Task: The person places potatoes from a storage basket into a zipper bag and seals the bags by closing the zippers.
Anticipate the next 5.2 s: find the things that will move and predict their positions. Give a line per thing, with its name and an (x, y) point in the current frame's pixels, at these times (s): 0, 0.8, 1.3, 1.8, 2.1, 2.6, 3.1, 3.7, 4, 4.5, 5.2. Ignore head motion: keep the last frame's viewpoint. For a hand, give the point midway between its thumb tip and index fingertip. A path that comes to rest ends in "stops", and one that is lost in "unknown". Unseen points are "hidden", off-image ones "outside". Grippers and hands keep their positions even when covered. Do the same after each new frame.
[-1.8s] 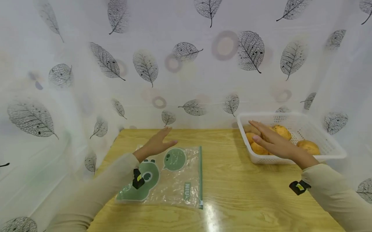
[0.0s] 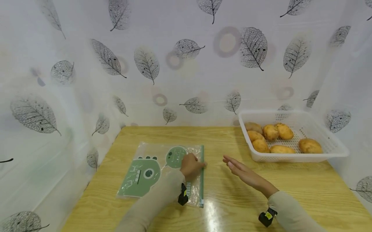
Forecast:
clear zipper bag with green dinosaur print: (163, 174) (161, 172) (161, 172) (162, 172) (162, 171) (163, 171) (163, 171) (174, 170) (174, 168) (171, 167) (175, 166)
left hand: (201, 165) (196, 161) (192, 159) (194, 160) (196, 160) (198, 160) (197, 159) (185, 153) (175, 149) (165, 142) (173, 149)

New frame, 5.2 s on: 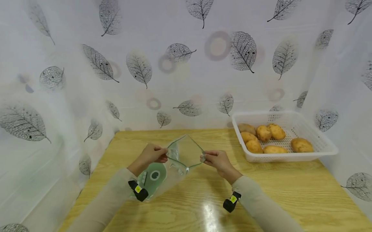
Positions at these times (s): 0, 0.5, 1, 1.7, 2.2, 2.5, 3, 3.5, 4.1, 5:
round yellow potato: (254, 147) (254, 147) (254, 147) (254, 147) (254, 147) (254, 147) (254, 147) (253, 147) (253, 146) (252, 135)
left hand: (167, 152) (159, 152) (156, 149) (167, 145) (168, 144) stops
right hand: (204, 154) (208, 157) (207, 157) (205, 152) (219, 139) (237, 129) (250, 135) (248, 140) (250, 144) (252, 131)

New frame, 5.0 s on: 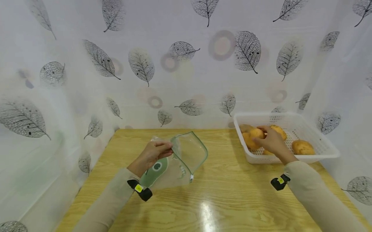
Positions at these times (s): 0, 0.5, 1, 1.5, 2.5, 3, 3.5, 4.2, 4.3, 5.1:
clear zipper bag with green dinosaur print: (172, 164) (172, 162) (173, 158) (173, 157) (171, 162) (169, 157) (168, 155) (168, 156) stops
round yellow potato: (255, 137) (234, 133) (211, 132) (200, 138) (179, 152) (168, 158) (168, 156) (168, 157) stops
left hand: (171, 145) (170, 143) (169, 138) (169, 136) (168, 137) (162, 131) (159, 129) (160, 131) stops
right hand: (255, 132) (239, 126) (216, 126) (202, 131) (201, 135) (225, 126) (249, 127) (252, 137) (252, 138) (251, 141)

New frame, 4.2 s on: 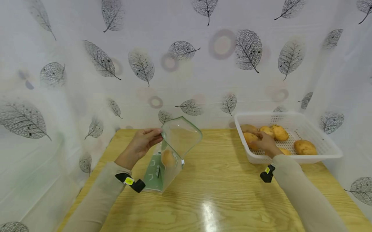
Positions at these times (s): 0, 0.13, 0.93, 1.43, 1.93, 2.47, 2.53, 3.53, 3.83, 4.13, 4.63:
oval yellow potato: (251, 141) (251, 141) (250, 140) (251, 141) (240, 133) (223, 122) (220, 122) (197, 132) (196, 135) (194, 137) (169, 166)

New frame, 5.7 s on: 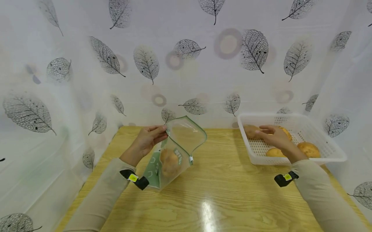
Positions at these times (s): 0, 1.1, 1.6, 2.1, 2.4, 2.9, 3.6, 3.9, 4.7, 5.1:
long pale yellow potato: (277, 153) (278, 153) (277, 152) (276, 151) (273, 145) (259, 135) (224, 127) (213, 126) (204, 135) (188, 151)
right hand: (257, 129) (272, 148) unknown

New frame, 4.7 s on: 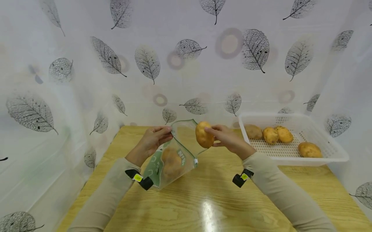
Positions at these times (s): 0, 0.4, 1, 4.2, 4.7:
long pale yellow potato: (205, 134) (189, 150) (185, 152) (182, 152) hidden
right hand: (206, 130) (206, 131) (224, 124) (306, 150) (303, 152)

